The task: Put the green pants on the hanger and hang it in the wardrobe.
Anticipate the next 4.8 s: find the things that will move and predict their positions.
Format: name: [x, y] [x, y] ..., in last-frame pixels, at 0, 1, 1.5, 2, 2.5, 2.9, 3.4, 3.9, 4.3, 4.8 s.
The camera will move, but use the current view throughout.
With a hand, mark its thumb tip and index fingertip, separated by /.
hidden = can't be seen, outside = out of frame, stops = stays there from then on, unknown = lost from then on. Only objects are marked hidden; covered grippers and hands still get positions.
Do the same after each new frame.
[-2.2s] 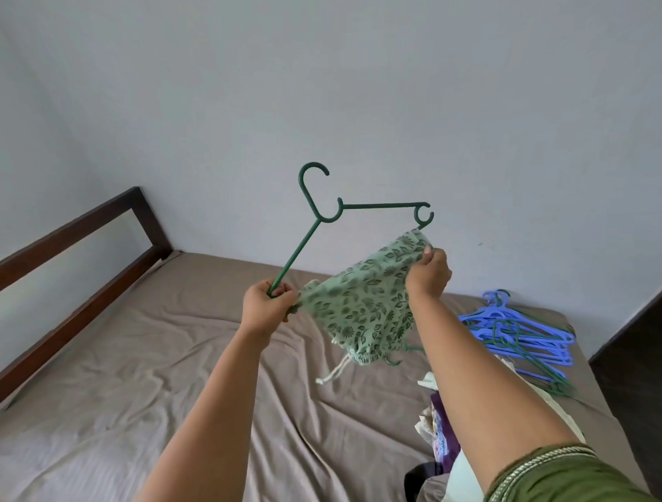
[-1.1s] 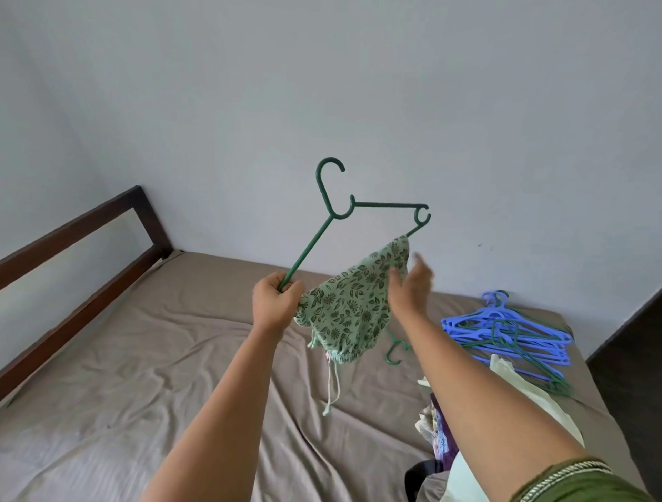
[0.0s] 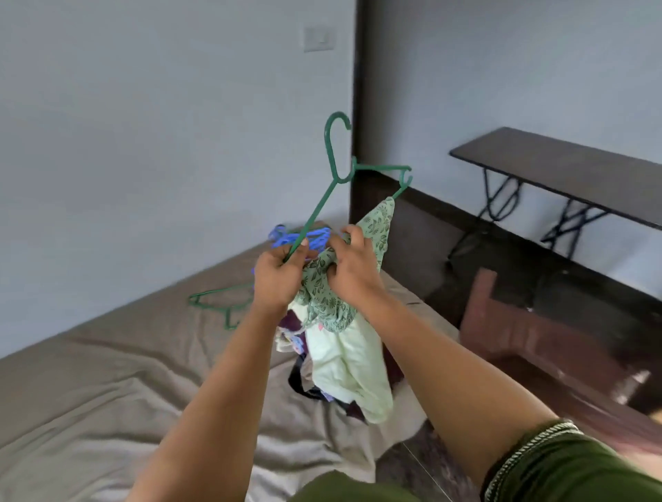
green leaf-print pants: [329, 290] hidden hidden hidden outside outside outside outside outside outside
green plastic hanger: [346, 197] hidden hidden hidden hidden hidden hidden outside outside outside

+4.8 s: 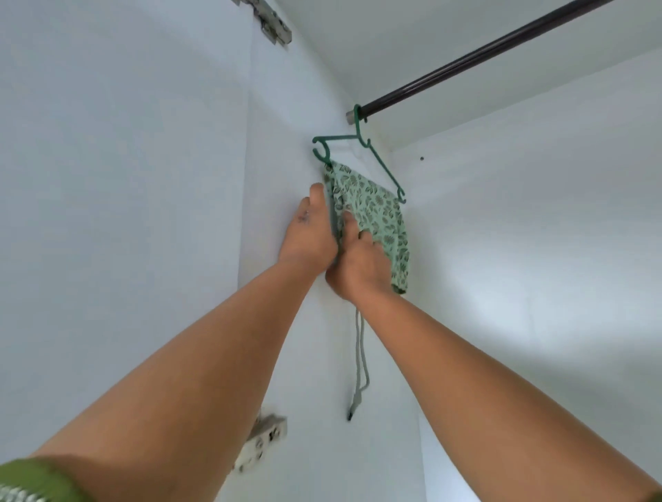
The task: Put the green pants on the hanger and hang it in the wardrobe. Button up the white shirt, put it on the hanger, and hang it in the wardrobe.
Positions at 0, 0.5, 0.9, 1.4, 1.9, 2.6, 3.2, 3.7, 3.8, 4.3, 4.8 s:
green leaf-print pants: [372, 219] [353, 216] [353, 216] hidden hidden hidden hidden hidden hidden hidden hidden
left hand: [324, 228]/[319, 188] [282, 389]/[282, 315] unknown
right hand: [333, 261]/[349, 211] [315, 399]/[338, 332] unknown

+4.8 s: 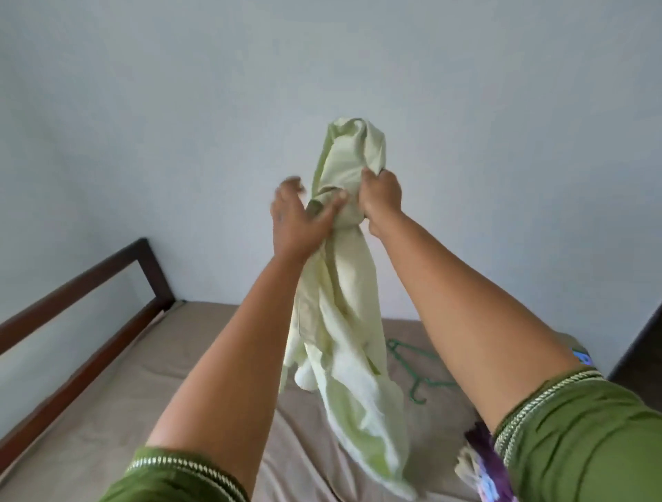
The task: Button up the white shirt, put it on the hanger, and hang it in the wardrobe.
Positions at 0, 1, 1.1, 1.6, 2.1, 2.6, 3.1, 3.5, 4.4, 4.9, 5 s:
pale white button-up shirt: [341, 300] [304, 312] [315, 313] [367, 331] [390, 332] [414, 370] [378, 436] [378, 436] [378, 467] [378, 480] [379, 482]
left hand: [342, 192]/[307, 186] [276, 163]/[293, 185] [276, 166]/[275, 191] [301, 235]/[310, 233] [329, 251]/[328, 256] [379, 295]/[370, 292] [358, 320]/[315, 296] [336, 441]/[315, 421] outside [355, 472]/[360, 470] [353, 477]/[358, 480]
right hand: [365, 168]/[363, 178] [303, 198]/[304, 215] [328, 248]/[324, 230] [355, 236]/[375, 230] [401, 241]/[433, 222] [428, 278]/[425, 284] [411, 297]/[430, 274] [379, 452]/[378, 434] outside [372, 482]/[374, 479] [366, 487]/[374, 482]

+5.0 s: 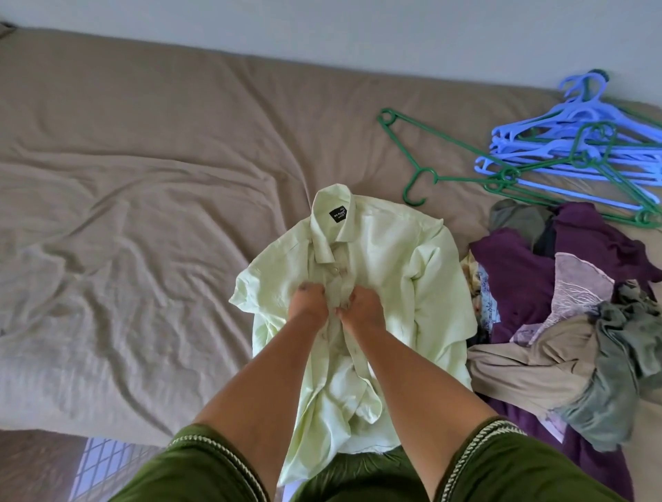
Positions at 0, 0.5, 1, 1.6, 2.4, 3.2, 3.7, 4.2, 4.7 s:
pale white button-up shirt: [352, 326] [349, 325] [343, 321] [331, 305] [320, 290] [325, 289] [329, 303] [330, 312] [331, 318]
left hand: [316, 300]/[323, 301] [325, 297]/[325, 298] [329, 276]/[330, 280] [313, 242]/[314, 246] [309, 239]/[312, 242] [311, 231]/[316, 237] [319, 292]/[320, 288] [327, 296]/[321, 289] [313, 297]/[318, 294]
right hand: [334, 309]/[345, 303] [349, 302]/[346, 308] [342, 280]/[341, 279] [327, 247]/[326, 238] [324, 241]/[328, 222] [318, 233]/[323, 236] [330, 259]/[340, 254] [327, 300]/[325, 295] [314, 315]/[320, 292]

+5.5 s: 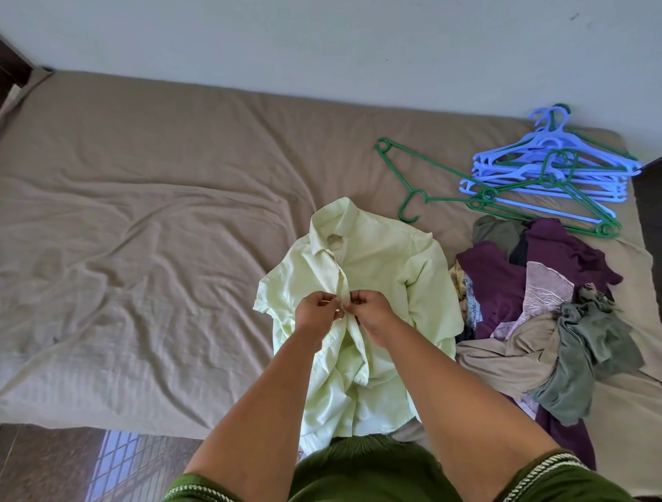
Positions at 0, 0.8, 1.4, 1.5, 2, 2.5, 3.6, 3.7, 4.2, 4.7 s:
pale white button-up shirt: [352, 321] [352, 319] [351, 318] [351, 318] [351, 317] [351, 319] [325, 238] [323, 216] [328, 236] [329, 239]
left hand: [337, 301]/[337, 303] [337, 299]/[336, 301] [333, 296]/[334, 301] [333, 295]/[339, 302] [335, 295]/[338, 301] [323, 286]/[327, 291] [263, 135]/[248, 117] [281, 153]/[251, 120] [274, 309]/[271, 312] [288, 338]/[293, 319]
right hand: [343, 303]/[339, 300] [344, 294]/[344, 291] [345, 302]/[339, 297] [339, 302]/[340, 298] [337, 292]/[341, 290] [349, 286]/[349, 286] [365, 146]/[372, 132] [352, 147]/[371, 117] [315, 326]/[331, 300] [366, 321]/[364, 316]

